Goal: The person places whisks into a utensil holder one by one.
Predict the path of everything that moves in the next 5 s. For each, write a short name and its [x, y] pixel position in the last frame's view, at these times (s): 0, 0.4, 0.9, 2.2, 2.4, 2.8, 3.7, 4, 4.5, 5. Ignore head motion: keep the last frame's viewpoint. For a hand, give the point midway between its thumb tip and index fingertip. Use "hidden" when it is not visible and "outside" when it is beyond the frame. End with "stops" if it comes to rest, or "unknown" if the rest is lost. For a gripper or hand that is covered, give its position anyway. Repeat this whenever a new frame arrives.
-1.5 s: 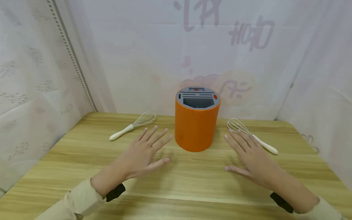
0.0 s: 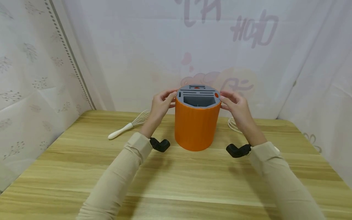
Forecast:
orange utensil holder: [196, 118] [196, 117] [196, 118] [195, 129] [195, 131] [195, 133] [194, 138] [194, 139] [194, 142] [194, 144]
left hand: [173, 90] [173, 90] [172, 91] [170, 101] [169, 102] [168, 105] [167, 109] [167, 110] [166, 113] [165, 116]
right hand: [216, 94] [216, 94] [216, 96] [218, 108] [219, 110] [219, 113] [221, 118] [221, 120] [222, 122] [223, 127]

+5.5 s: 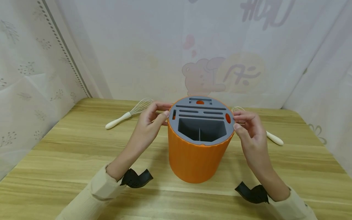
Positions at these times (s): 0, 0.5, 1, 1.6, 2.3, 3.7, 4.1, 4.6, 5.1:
white whisk: [130, 114] [130, 114] [130, 114] [130, 114] [130, 113] [131, 124] [131, 124] [129, 108] [129, 93]
left hand: [166, 110] [166, 113] [165, 113] [131, 98] [124, 113] [126, 125] [125, 125] [124, 108] [121, 95]

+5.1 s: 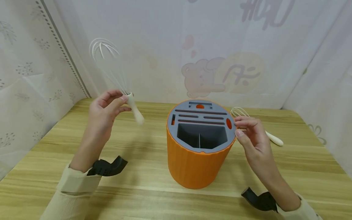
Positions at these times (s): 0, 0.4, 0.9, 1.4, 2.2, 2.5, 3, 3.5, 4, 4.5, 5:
white whisk: [128, 94] [126, 92] [137, 101] [161, 115] [179, 129] [182, 132] [183, 134] [188, 141] [188, 140] [195, 140] [195, 140]
left hand: [120, 96] [117, 97] [129, 103] [154, 120] [164, 125] [163, 117] [163, 116] [175, 123] [173, 120] [174, 124] [172, 125]

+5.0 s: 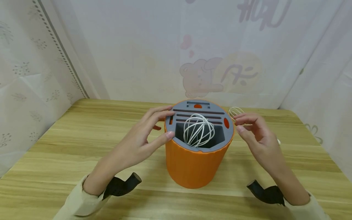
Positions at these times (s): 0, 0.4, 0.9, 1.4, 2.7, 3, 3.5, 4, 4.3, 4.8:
white whisk: [249, 123] [249, 123] [249, 123] [249, 123] [254, 133] [256, 134] [261, 118] [271, 107] [282, 107] [293, 113]
right hand: [235, 126] [251, 116] [257, 117] [262, 124] [251, 134] [252, 135] [259, 120] [274, 103] [283, 105] [302, 109]

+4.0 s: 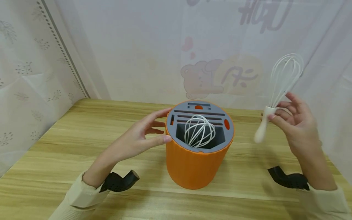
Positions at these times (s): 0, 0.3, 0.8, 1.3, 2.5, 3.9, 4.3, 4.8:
white whisk: [271, 108] [281, 109] [292, 114] hidden [214, 140] [211, 141] stops
right hand: [274, 105] [283, 107] [301, 111] unknown

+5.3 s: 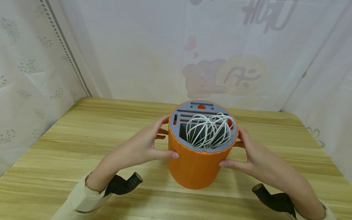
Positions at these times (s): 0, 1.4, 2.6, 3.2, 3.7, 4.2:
orange utensil holder: [200, 144] [199, 133] [198, 122] [197, 117] [196, 114] [197, 114]
white whisk: [196, 140] [198, 123] [197, 107] [197, 103] [196, 100] [196, 99]
white whisk: [213, 140] [212, 123] [209, 108] [209, 103] [208, 100] [208, 99]
left hand: [174, 133] [173, 125] [174, 113] [175, 109] stops
right hand: [220, 142] [219, 129] [215, 117] [214, 114] stops

